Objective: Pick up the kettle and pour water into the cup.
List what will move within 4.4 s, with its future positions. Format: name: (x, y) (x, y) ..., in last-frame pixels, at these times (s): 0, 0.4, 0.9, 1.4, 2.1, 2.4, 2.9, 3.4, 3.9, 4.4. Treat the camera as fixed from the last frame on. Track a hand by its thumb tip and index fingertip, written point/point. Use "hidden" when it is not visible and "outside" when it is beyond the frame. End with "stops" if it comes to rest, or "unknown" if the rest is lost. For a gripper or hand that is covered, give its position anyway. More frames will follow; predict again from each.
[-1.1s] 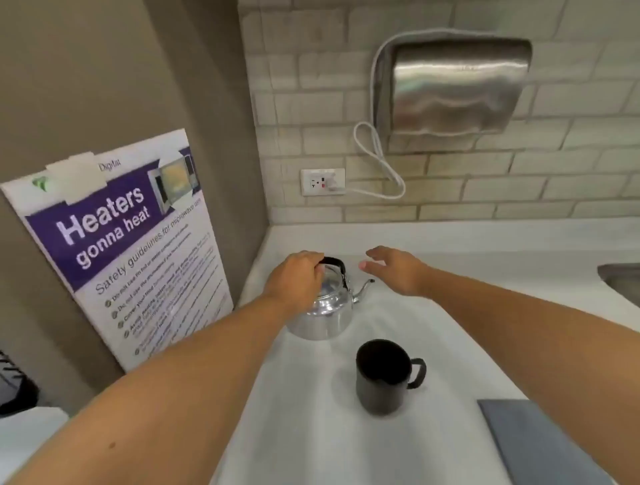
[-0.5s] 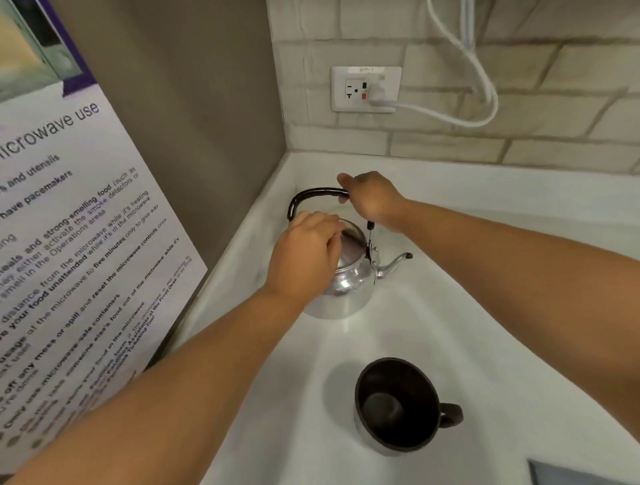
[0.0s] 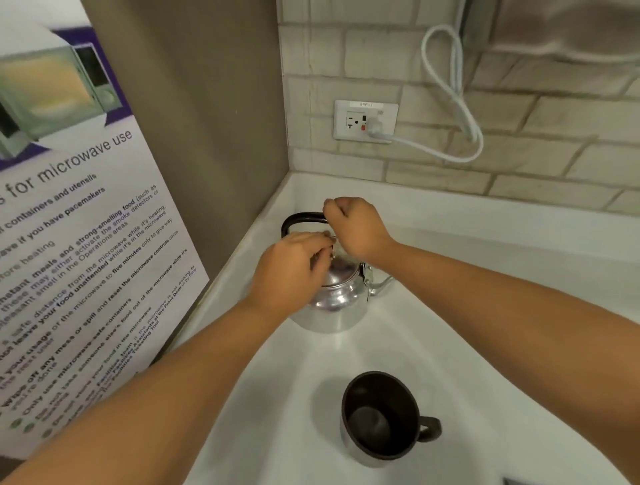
silver kettle with black handle: (333, 290) (316, 261) (267, 326) (248, 414) (275, 469) (280, 462) (262, 456) (261, 449) (271, 448) (292, 379)
left hand: (325, 246)/(334, 241) (264, 138)/(289, 174) (213, 165)/(206, 205) (196, 229)/(189, 276) (295, 273)/(264, 356) (331, 268)/(292, 336) (359, 242)/(308, 306) (366, 234)/(317, 297) (286, 262)/(257, 336) (237, 225)/(236, 258)
right hand: (329, 201)/(343, 225) (329, 140)/(337, 171) (422, 218)/(399, 245) (427, 400)/(418, 442) (474, 409)/(464, 451) (475, 409)/(470, 455) (472, 407)/(463, 448) (473, 410)/(466, 452) (471, 407)/(470, 454) (484, 374)/(481, 419)

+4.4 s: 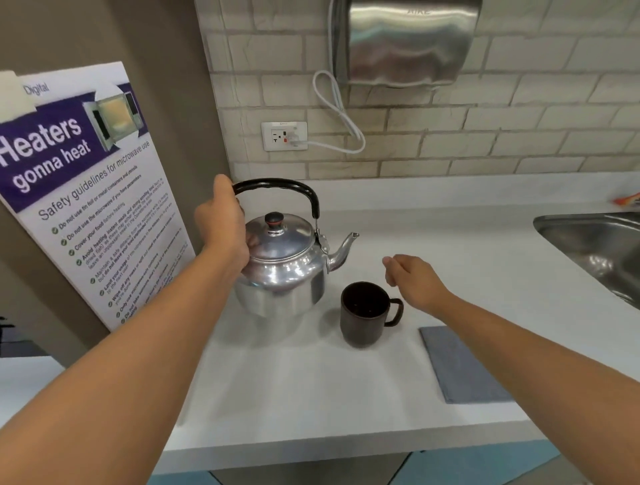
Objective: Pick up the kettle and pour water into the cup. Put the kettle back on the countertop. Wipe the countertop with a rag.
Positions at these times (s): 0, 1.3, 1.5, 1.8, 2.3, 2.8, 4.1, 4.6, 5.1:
silver kettle with black handle: (280, 268) (276, 253) (277, 260) (275, 260) (274, 252) stops
gray rag: (466, 365) (466, 365) (466, 365) (466, 365) (466, 365) (441, 334) (296, 356) (296, 309) (304, 355)
left hand: (229, 187)/(233, 204) (251, 192)/(250, 212) (259, 200)/(253, 219) (263, 205)/(250, 228) (298, 255)/(283, 243) (322, 342)/(304, 313) (286, 339)/(287, 319) (313, 318)/(307, 293) (316, 375)/(320, 338)
right hand: (386, 257)/(391, 282) (287, 201)/(298, 211) (287, 205)/(298, 219) (286, 210)/(296, 221) (375, 249)/(374, 250) (413, 345)/(409, 316) (287, 382)/(282, 343) (403, 358)/(406, 328) (402, 360)/(405, 329)

